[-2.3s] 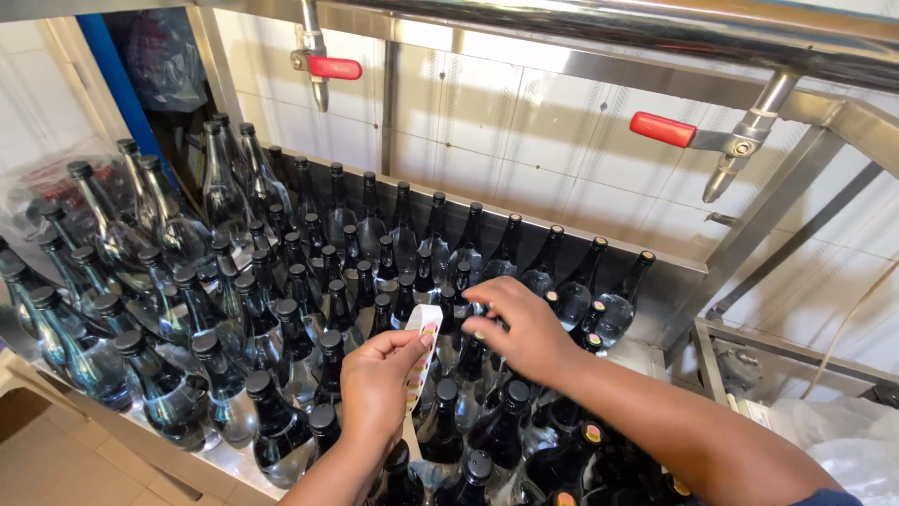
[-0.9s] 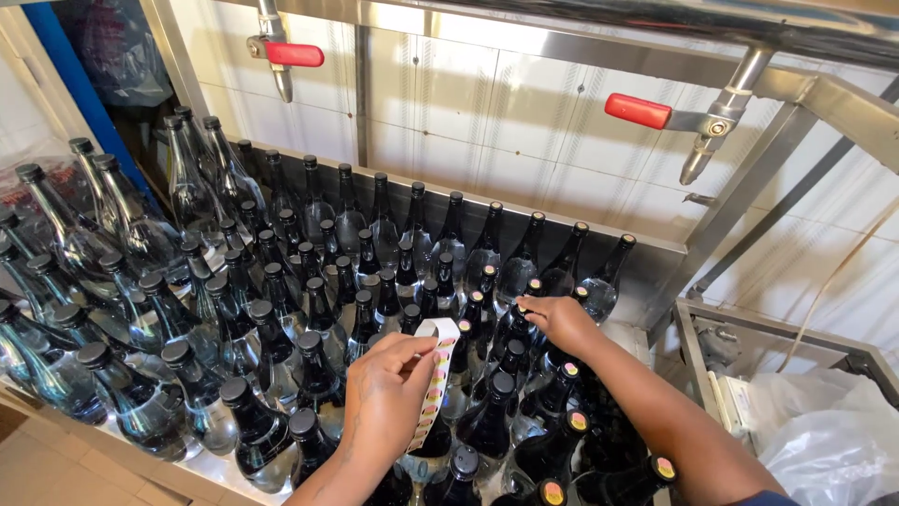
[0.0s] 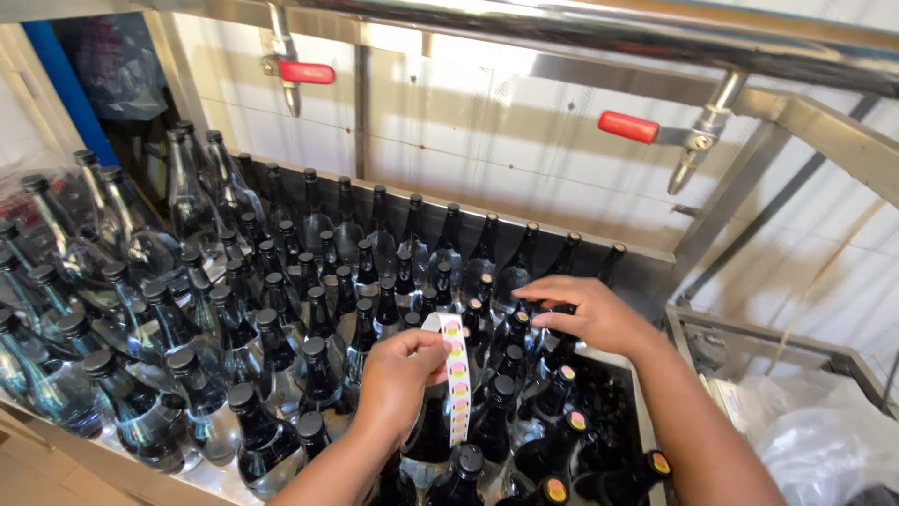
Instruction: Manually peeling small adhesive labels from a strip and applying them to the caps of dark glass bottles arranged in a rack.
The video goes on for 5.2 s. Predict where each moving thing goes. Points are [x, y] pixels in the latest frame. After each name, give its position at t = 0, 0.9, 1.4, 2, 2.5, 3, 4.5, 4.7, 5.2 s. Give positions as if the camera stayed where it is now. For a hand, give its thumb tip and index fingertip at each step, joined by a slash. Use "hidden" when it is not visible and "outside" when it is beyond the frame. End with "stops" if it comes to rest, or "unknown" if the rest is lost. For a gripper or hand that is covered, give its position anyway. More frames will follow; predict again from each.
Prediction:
white strip of round pink-and-yellow labels: [457, 371] [455, 331] [378, 370] [360, 370] [414, 364] [408, 387] [416, 396] [399, 390] [379, 373]
left hand: [448, 344]/[456, 351] [454, 345]/[462, 334] [380, 344]/[384, 334] [362, 347]/[364, 331] [411, 342]/[428, 339] [397, 385]/[416, 382] [416, 404]/[428, 404] [406, 401]/[412, 409] [382, 362]/[391, 359]
right hand: [531, 320]/[513, 298] [510, 322]/[502, 320] [525, 372]/[500, 347] [532, 381]/[501, 351] [492, 339]/[486, 294] [412, 377]/[403, 372] [403, 403]/[421, 378] [392, 404]/[402, 380] [503, 377]/[504, 355]

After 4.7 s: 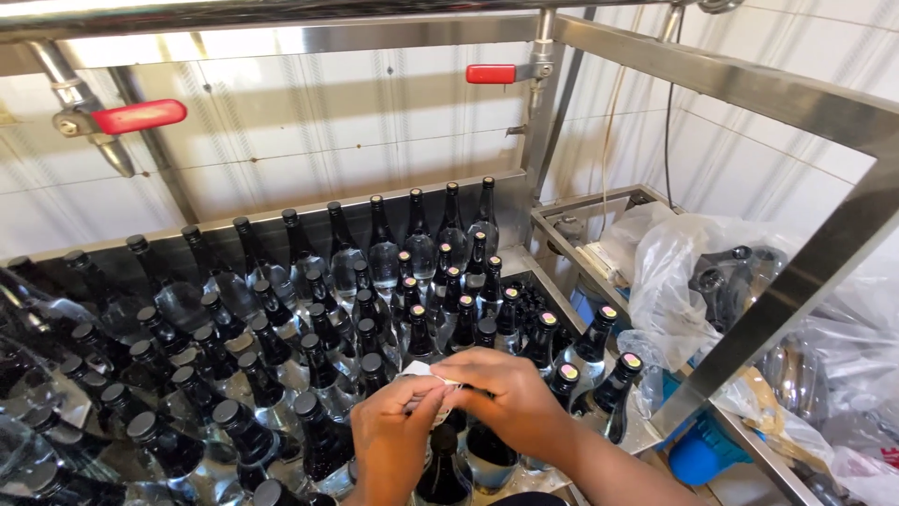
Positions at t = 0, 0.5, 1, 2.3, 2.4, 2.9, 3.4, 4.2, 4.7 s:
white strip of round pink-and-yellow labels: [433, 382] [399, 383] [391, 389] [402, 380] [389, 384] [384, 387] [398, 396] [389, 411] [352, 405]
left hand: [439, 388]/[446, 392] [396, 372]/[401, 365] [390, 372]/[395, 369] [404, 397]/[412, 384] [389, 392]/[395, 376] [386, 389]/[389, 375] [400, 396]/[404, 389] [408, 419]/[417, 421] [357, 411]/[376, 394]
right hand: [449, 392]/[430, 373] [489, 323]/[478, 307] [511, 347]/[481, 317] [436, 354]/[427, 363] [441, 345]/[428, 347] [449, 381]/[434, 355] [437, 382]/[431, 342] [415, 422]/[406, 413] [445, 446]/[431, 424]

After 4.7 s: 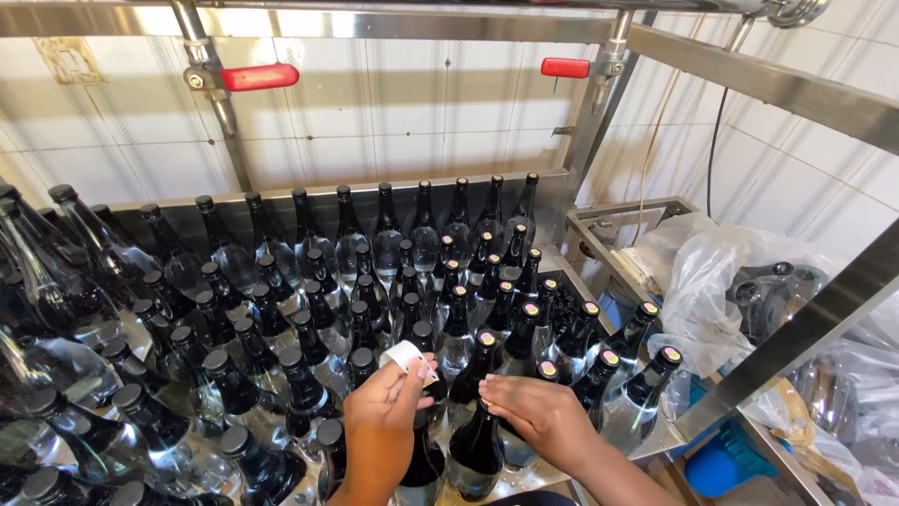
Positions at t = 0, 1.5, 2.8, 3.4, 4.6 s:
white strip of round pink-and-yellow labels: [412, 363] [361, 397] [376, 383] [385, 353] [404, 347]
left hand: [418, 367]/[432, 356] [359, 410]/[365, 387] [380, 403]/[386, 399] [389, 361]/[390, 353] [420, 354]/[417, 343]
right hand: [491, 413]/[479, 390] [416, 427]/[406, 401] [424, 331]/[414, 330] [449, 350]/[415, 329] [428, 325]/[425, 323]

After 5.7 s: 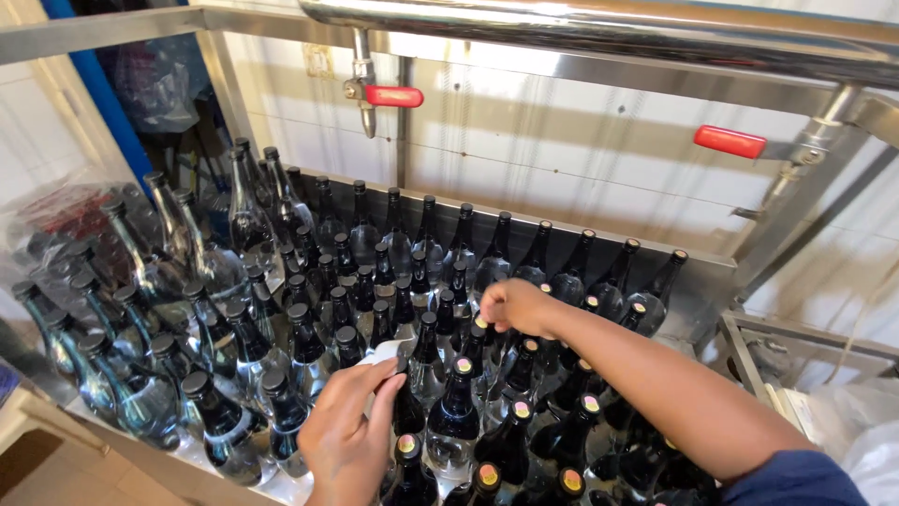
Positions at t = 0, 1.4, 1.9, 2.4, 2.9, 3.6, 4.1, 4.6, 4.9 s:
white strip of round pink-and-yellow labels: [389, 354] outside [207, 436] outside outside outside outside outside outside
left hand: [400, 377]/[395, 364] outside outside/[115, 422] outside outside outside outside outside outside
right hand: [482, 312]/[485, 320] [482, 340]/[485, 315] [287, 462]/[309, 477] outside outside outside outside outside outside

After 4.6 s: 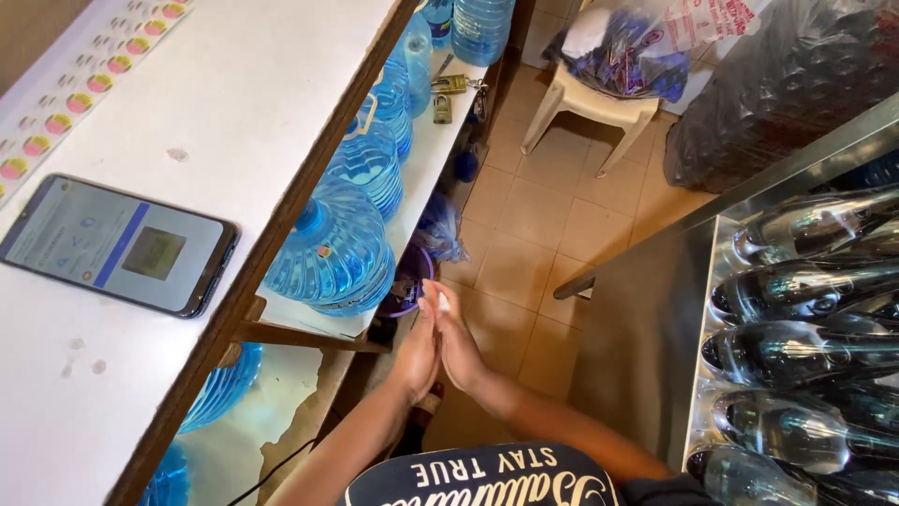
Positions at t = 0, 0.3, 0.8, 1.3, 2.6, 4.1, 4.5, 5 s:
white strip of round pink-and-yellow labels: [442, 301] [455, 308] [469, 316] hidden hidden hidden hidden hidden
white strip of round pink-and-yellow labels: [87, 96] [87, 96] [87, 96] [87, 96] outside hidden outside outside
left hand: [421, 298]/[433, 292] [427, 343]/[462, 329] [385, 396]/[392, 348] outside outside outside outside outside
right hand: [437, 300]/[436, 287] [510, 304]/[505, 304] [478, 285]/[462, 304] [382, 207]/[376, 212] outside outside outside outside

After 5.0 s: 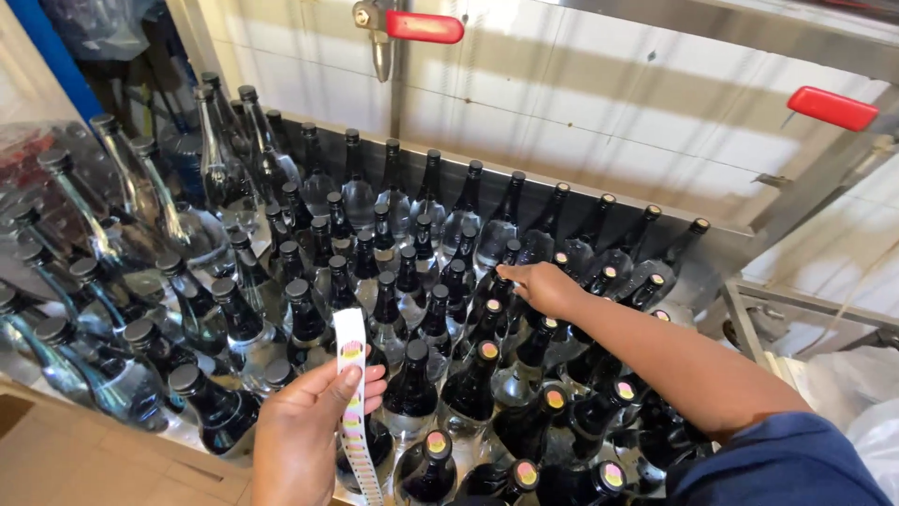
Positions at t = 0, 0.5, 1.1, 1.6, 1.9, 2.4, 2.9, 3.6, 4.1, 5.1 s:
white strip of round pink-and-yellow labels: [353, 401] [364, 399] [383, 384] [367, 396] [378, 394] [366, 408] [360, 436] [375, 375] [375, 383] [313, 395]
left hand: [356, 370]/[362, 354] [372, 370]/[378, 362] [384, 376]/[382, 381] [367, 371]/[371, 366] [375, 369]/[380, 360] [364, 369]/[367, 359] [379, 370]/[379, 360] [370, 383]/[372, 364] [371, 395]/[368, 375] [305, 359]/[314, 358]
right hand: [519, 291]/[495, 270] [501, 269]/[501, 241] [384, 381]/[367, 376] [509, 253]/[508, 233] [533, 263]/[506, 231] [534, 258]/[509, 232] [372, 365]/[357, 352] [516, 181]/[503, 175] [531, 190]/[517, 158] [334, 382]/[321, 327]

